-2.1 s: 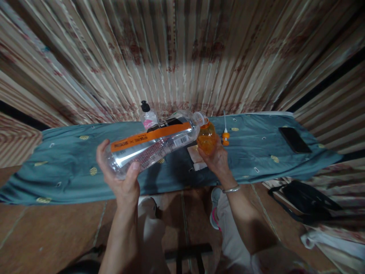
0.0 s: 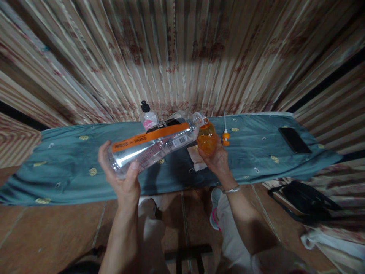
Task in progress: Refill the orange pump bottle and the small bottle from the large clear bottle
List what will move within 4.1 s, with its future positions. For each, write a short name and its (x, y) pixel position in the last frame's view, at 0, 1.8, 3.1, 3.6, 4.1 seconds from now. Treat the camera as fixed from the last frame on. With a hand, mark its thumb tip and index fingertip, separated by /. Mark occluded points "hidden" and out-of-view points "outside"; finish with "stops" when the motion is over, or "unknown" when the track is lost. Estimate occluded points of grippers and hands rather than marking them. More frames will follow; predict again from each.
large clear bottle with orange stripe: (154, 145) (159, 145) hidden hidden (161, 143)
left hand: (136, 164)/(108, 142) (136, 164)/(124, 145) unknown
right hand: (198, 148)/(210, 133) (199, 148)/(208, 134) (195, 145)/(202, 133) stops

